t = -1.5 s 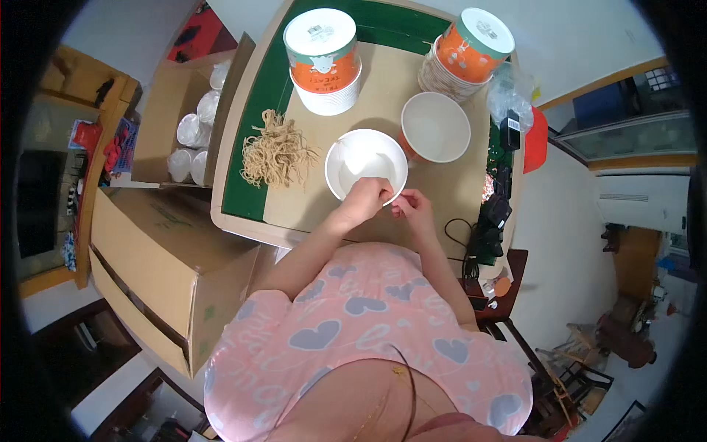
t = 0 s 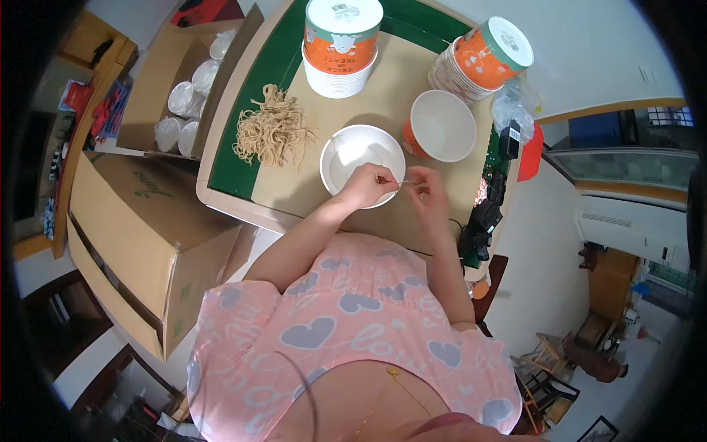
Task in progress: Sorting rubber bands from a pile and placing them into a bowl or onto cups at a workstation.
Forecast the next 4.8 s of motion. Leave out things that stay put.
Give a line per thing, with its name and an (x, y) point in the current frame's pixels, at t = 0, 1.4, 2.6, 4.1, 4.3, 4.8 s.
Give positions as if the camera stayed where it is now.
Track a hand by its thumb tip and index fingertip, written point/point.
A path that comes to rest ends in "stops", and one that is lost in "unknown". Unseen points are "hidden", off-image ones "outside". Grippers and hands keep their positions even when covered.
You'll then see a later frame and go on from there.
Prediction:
tan twine string: (402, 182) (392, 187) (394, 185) (385, 185) stops
left hand: (395, 188)/(393, 186) (393, 182)/(388, 189) (392, 189)/(390, 186) (379, 185)/(380, 185) stops
right hand: (414, 181)/(418, 173) (394, 193)/(398, 193) (397, 193)/(396, 187) (391, 188)/(390, 186) stops

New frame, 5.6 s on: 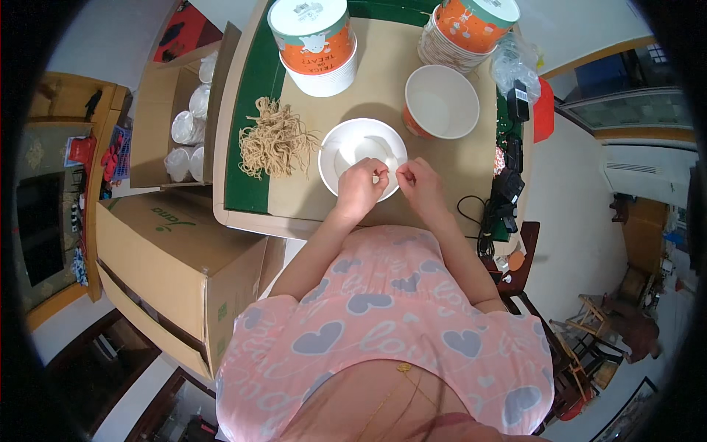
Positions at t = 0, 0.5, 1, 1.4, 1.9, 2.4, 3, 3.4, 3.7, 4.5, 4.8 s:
orange and green paper bucket with white inside: (362, 159) (362, 159) (362, 159) (362, 159) (362, 159) (362, 159) (362, 159) (362, 159) (362, 159) (368, 177) (403, 213)
tan twine string: (392, 172) (393, 171) (387, 171) (385, 170) (385, 172) (385, 166) (386, 166) (388, 167) (393, 168) (407, 190) (414, 188)
left hand: (385, 175)/(385, 170) (386, 174)/(387, 170) (382, 174)/(382, 164) (377, 174)/(375, 164) (381, 175)/(380, 173) (383, 162)/(381, 162) (375, 161)/(377, 152) (384, 164)/(383, 163) (389, 167)/(389, 170) (396, 200)/(401, 206) (397, 195)/(400, 203)
right hand: (399, 175)/(402, 173) (398, 176)/(400, 173) (393, 173)/(397, 170) (393, 171)/(394, 169) (391, 172)/(390, 173) (389, 173)/(392, 171) (393, 168)/(392, 167) (390, 172)/(391, 171) (392, 177)/(396, 176) (413, 186)/(417, 184) (437, 187)/(437, 189)

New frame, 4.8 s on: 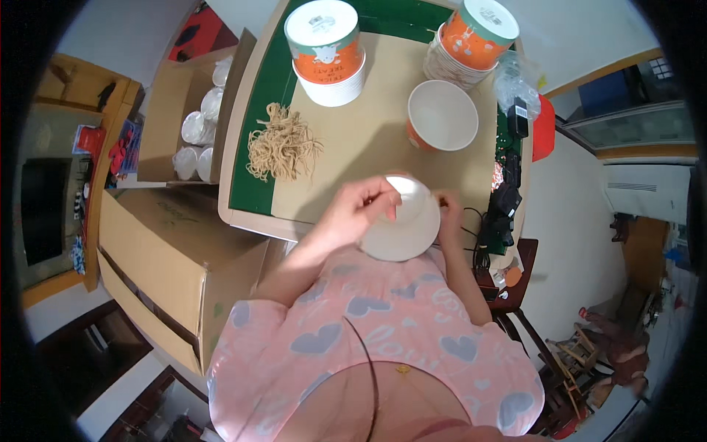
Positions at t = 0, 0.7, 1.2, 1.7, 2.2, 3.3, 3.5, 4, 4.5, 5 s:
orange and green paper bucket with white inside: (399, 218) (393, 203) (393, 212) (389, 202) outside (477, 33) stops
orange and green paper bucket with white inside: (442, 116) (442, 116) (442, 116) (442, 116) (442, 116) (407, 154) (391, 159) stops
tan twine string: (411, 196) (391, 185) hidden hidden hidden hidden hidden hidden hidden hidden
tan twine string: hidden hidden hidden hidden hidden hidden hidden (301, 135) (224, 121) (364, 211)
left hand: (393, 198)/(396, 206) (357, 178)/(354, 168) (368, 186)/(368, 187) (358, 167)/(358, 164) outside (343, 192)/(344, 171) (319, 197)/(314, 183) (319, 138)/(317, 136) (167, 114)/(168, 112) (373, 215)/(373, 194)
right hand: (434, 198)/(434, 200) (430, 186)/(433, 175) (417, 184)/(413, 188) (424, 180)/(417, 178) (544, 3)/outside (439, 167)/(447, 141) (426, 174)/(434, 149) (440, 176)/(449, 159) (460, 193)/(466, 175) (368, 223)/(370, 184)

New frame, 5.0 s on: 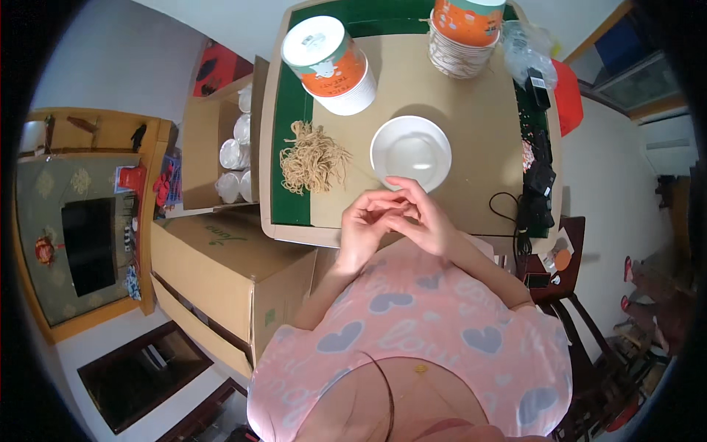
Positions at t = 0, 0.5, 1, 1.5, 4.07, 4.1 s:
tan twine string: (387, 210) (409, 209) (407, 217) (410, 216) (416, 214) (416, 214)
left hand: (397, 213)/(394, 192) (379, 193)/(385, 197) (399, 202)/(400, 229) (402, 211)/(400, 223) (405, 215)/(402, 213) (404, 214)/(401, 213)
right hand: (392, 222)/(389, 183) (420, 214)/(420, 211) (421, 219)/(421, 216) (418, 221)/(419, 219) (417, 223)/(416, 212) (417, 223)/(416, 212)

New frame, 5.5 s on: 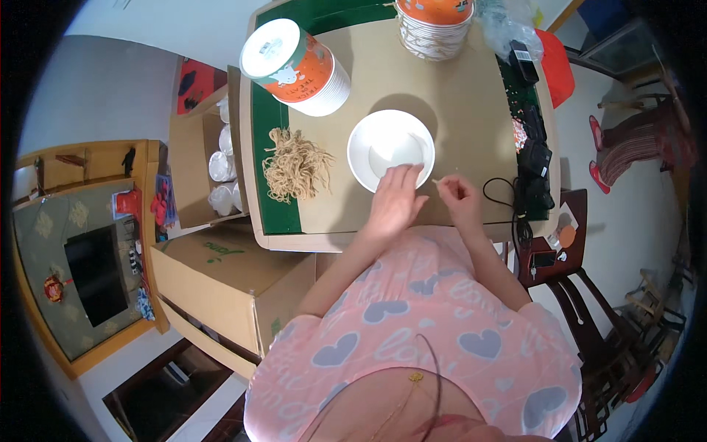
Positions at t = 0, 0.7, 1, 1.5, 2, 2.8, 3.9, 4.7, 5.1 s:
orange and green paper bucket with white inside: (390, 151) (380, 157) (382, 159) (376, 164) (369, 172) (364, 179) stops
tan twine string: (437, 182) (407, 173) (412, 173) (425, 174) (407, 179) (411, 181) (411, 186) (414, 189) (408, 192)
left hand: (420, 187)/(420, 166) (392, 185)/(398, 166) (403, 181)/(405, 165) (405, 176)/(404, 175) (404, 182)/(398, 167) (404, 178)/(406, 183) (411, 184)/(398, 190) (410, 200)/(410, 197) (405, 196)/(405, 192)
right hand: (439, 186)/(440, 186) (409, 177)/(413, 173) (413, 177)/(416, 174) (429, 180)/(427, 169) (411, 182)/(408, 161) (413, 184)/(416, 178) (409, 197)/(408, 194) (416, 188)/(418, 185) (412, 194)/(408, 190)

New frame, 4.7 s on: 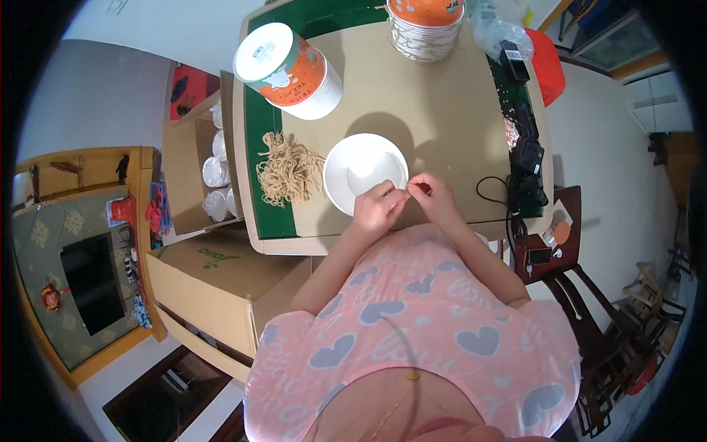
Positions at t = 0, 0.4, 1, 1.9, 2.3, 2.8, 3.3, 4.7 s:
tan twine string: (408, 189) (401, 192) (398, 189) (385, 188) stops
left hand: (404, 200)/(403, 197) (398, 196)/(399, 192) (393, 192)/(392, 189) (378, 191)/(380, 190) (385, 196)/(387, 184) (384, 195)/(383, 190) (381, 194)/(381, 190) (378, 184)/(382, 182)
right hand: (409, 188)/(411, 185) (405, 194)/(402, 190) (402, 191)/(400, 189) (392, 195)/(386, 180) (395, 190)/(390, 175) (394, 192)/(393, 183) (392, 194)/(395, 190) (393, 190)/(398, 188)

